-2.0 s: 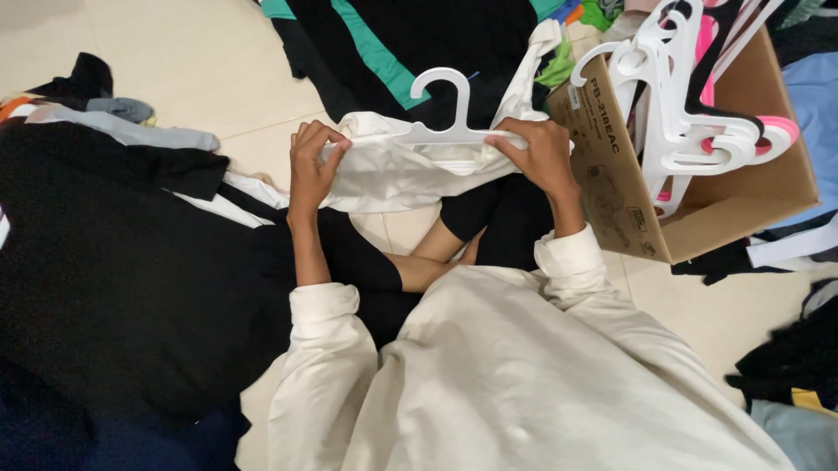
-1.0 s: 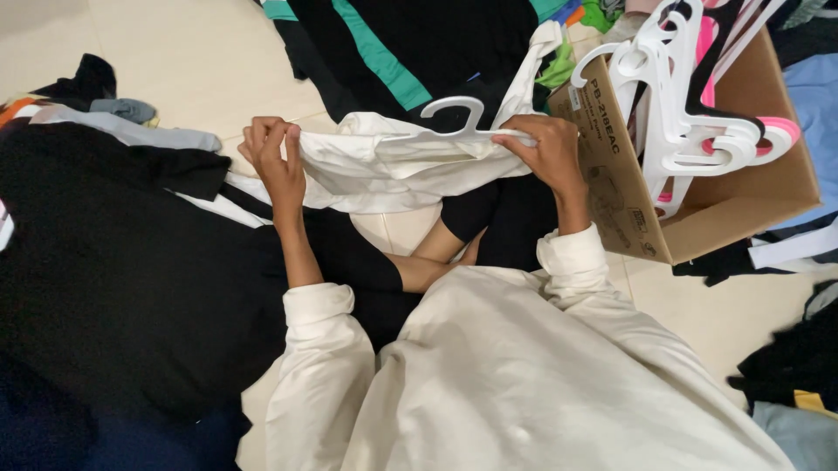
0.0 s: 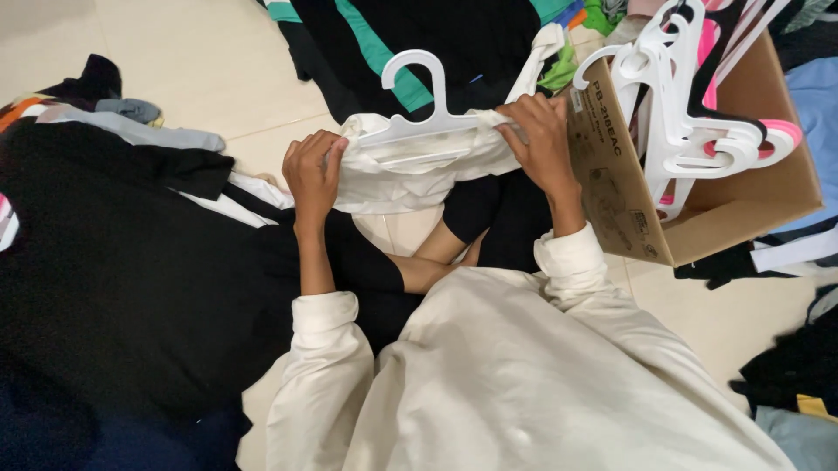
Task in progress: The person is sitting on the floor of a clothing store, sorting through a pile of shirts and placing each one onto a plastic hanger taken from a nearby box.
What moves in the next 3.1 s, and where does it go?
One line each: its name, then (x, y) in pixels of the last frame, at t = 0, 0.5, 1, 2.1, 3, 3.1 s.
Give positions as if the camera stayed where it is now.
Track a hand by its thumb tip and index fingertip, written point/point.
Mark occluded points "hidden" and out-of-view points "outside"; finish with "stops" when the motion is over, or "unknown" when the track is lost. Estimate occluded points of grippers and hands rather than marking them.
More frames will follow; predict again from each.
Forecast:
white long-sleeved shirt: (412, 181) (402, 177) (389, 174) (352, 186) (336, 182) (331, 184)
white plastic hanger: (426, 123) (430, 116) (427, 109) (331, 126) (317, 130) (310, 131)
black shirt on a white hanger: (131, 262) (131, 262) (131, 262) (131, 262) (135, 269) (119, 283)
left hand: (347, 137)/(346, 154) (300, 146)/(304, 135) (250, 157)/(259, 154) (104, 237)/(77, 236) outside outside
right hand: (495, 123)/(495, 113) (495, 110)/(498, 109) (490, 103)/(492, 100) (373, 108)/(382, 109) (347, 108)/(354, 114) (341, 111)/(350, 115)

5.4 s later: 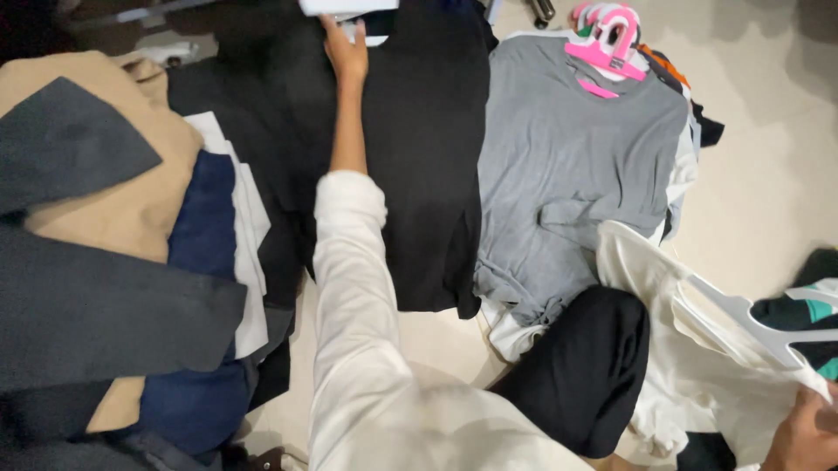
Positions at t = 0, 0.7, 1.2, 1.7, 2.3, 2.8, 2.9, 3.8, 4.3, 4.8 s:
white long-sleeved shirt: (707, 379) (707, 359) (752, 281) (631, 170) (595, 151) (565, 159) (566, 161) (563, 148) (588, 150) (606, 153)
white plastic hanger: (757, 330) (768, 316) outside (680, 46) (643, 36) (597, 54) (594, 52) (581, 63) stops
black shirt on a white hanger: (386, 150) (329, 136) stops
left hand: (361, 12)/outside (552, 176)/(558, 135) (628, 126)/(619, 113) (523, 11)/(510, 1) (525, 6)/(513, 3) (523, 27)/(510, 29) (521, 24)/(508, 26) (481, 83)/(479, 77) (524, 173)/(511, 162) (503, 113)/(487, 101)
right hand: (812, 385)/(823, 379) outside outside unknown

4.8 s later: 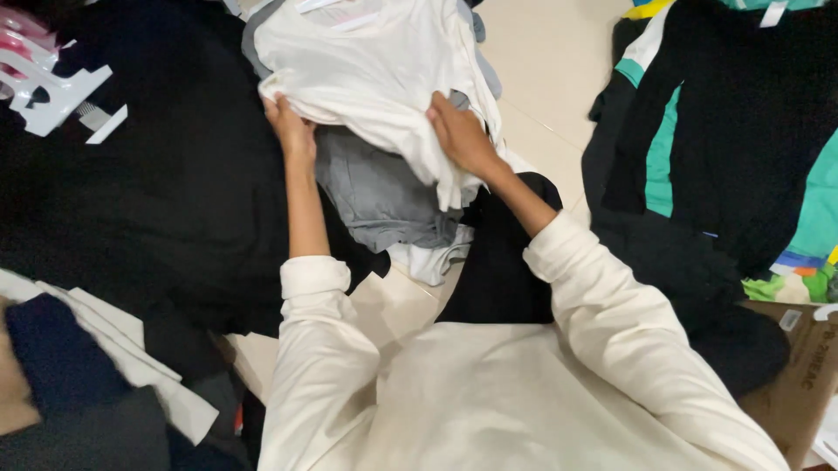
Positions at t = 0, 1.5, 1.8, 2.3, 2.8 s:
white long-sleeved shirt: (373, 65) (357, 115) (353, 134) (358, 128) (356, 124)
left hand: (278, 87)/(263, 86) (415, 150)/(388, 122) (425, 180)/(402, 157) (442, 239)/(431, 214) (409, 225)/(407, 216)
right hand: (428, 116)/(428, 119) (408, 132)/(404, 115) (408, 190)/(403, 152) (420, 220)/(412, 190) (393, 215)/(396, 206)

